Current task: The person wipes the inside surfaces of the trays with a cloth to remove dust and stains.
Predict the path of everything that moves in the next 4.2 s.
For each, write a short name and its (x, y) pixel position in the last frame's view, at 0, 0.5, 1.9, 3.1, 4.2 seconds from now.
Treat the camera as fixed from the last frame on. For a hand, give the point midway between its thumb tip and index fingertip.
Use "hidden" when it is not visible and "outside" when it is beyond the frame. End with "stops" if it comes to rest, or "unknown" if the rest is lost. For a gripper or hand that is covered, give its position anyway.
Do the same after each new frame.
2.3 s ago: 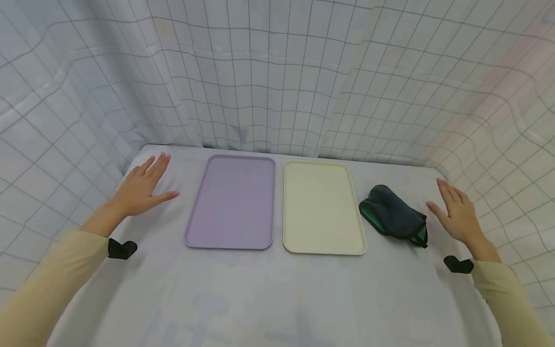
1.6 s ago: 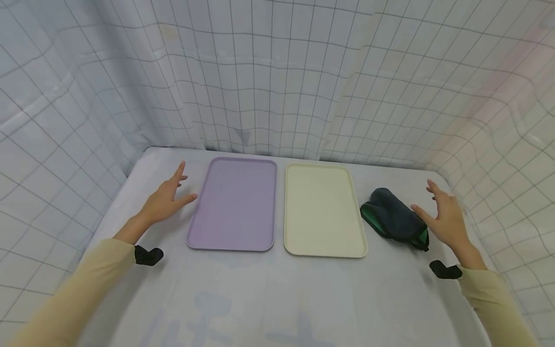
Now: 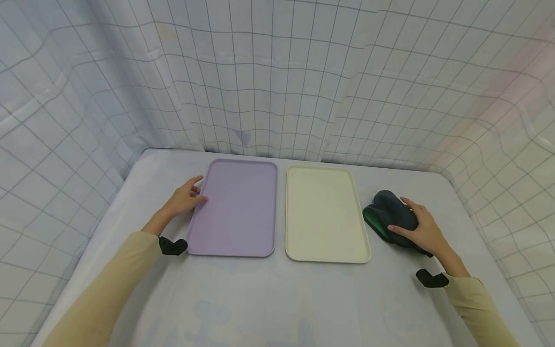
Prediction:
purple rectangular tray: (237, 206) (237, 205) (236, 203) (237, 183) (237, 182)
dark gray and green cloth: (395, 222) (393, 221) (393, 220) (389, 219) (382, 201)
left hand: (196, 187) (194, 189) (197, 184) (192, 168) (191, 166)
right hand: (387, 212) (384, 215) (383, 215) (383, 214) (381, 199)

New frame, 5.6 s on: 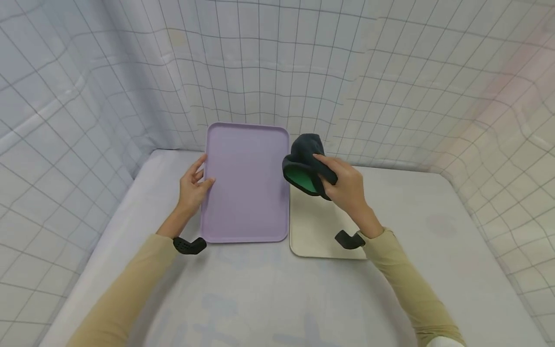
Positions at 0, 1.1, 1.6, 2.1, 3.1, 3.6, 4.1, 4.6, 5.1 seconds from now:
dark gray and green cloth: (310, 167) (242, 144) (239, 142) (231, 138) (237, 139) (239, 138) (244, 137) (247, 137) (254, 136)
right hand: (308, 165) (242, 141) (231, 140) (219, 137) (226, 139) (229, 137) (236, 136) (241, 136) (248, 135)

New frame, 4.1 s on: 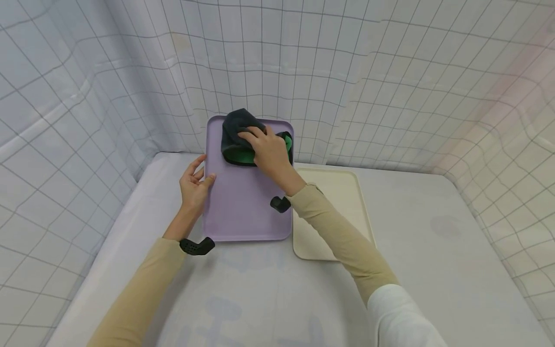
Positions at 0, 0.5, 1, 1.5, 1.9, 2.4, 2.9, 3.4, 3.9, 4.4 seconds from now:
dark gray and green cloth: (247, 140) (251, 139) (257, 138) (262, 137) (264, 136) (266, 137) (269, 138) (268, 140) (260, 140) (253, 141)
right hand: (240, 139) (244, 138) (251, 138) (256, 136) (259, 136) (261, 135) (263, 138) (263, 140) (254, 139) (245, 141)

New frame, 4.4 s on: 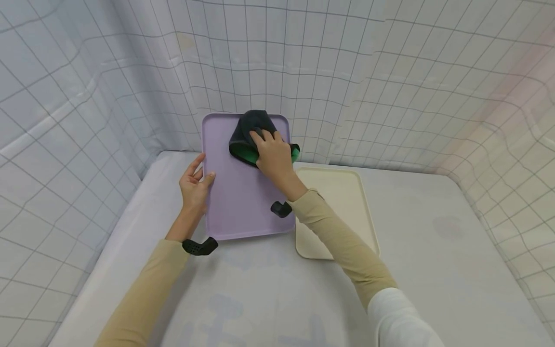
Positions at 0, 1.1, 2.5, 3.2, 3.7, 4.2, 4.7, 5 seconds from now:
dark gray and green cloth: (257, 140) (243, 143) (236, 145) (239, 150) (246, 150) (255, 150) (263, 149) (267, 149)
right hand: (249, 140) (233, 144) (226, 146) (227, 152) (237, 150) (250, 150) (258, 150) (262, 150)

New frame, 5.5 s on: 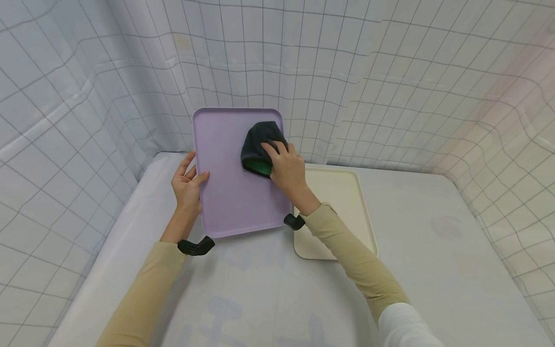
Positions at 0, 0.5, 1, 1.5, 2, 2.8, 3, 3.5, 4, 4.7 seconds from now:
dark gray and green cloth: (266, 151) (265, 153) (263, 154) (261, 157) (257, 159) (249, 161) (247, 161) (239, 162) (236, 163) (232, 169)
right hand: (262, 151) (260, 153) (257, 156) (254, 158) (249, 160) (241, 161) (239, 161) (230, 163) (223, 165) (220, 172)

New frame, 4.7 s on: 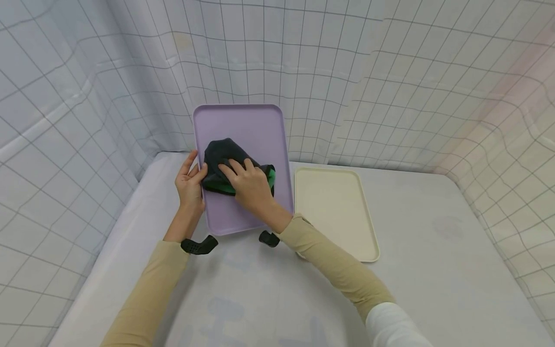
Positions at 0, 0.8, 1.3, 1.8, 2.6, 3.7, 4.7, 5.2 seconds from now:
purple rectangular tray: (244, 171) (241, 169) (240, 169) (238, 168) (236, 167) (230, 167) stops
dark gray and green cloth: (232, 169) (233, 175) (238, 174) (241, 174) (248, 171) (263, 168) (268, 173) (267, 174)
left hand: (194, 156) (191, 155) (191, 156) (188, 156) (185, 155) stops
right hand: (221, 171) (222, 177) (227, 175) (230, 174) (240, 171) (257, 168) (261, 173) (261, 176)

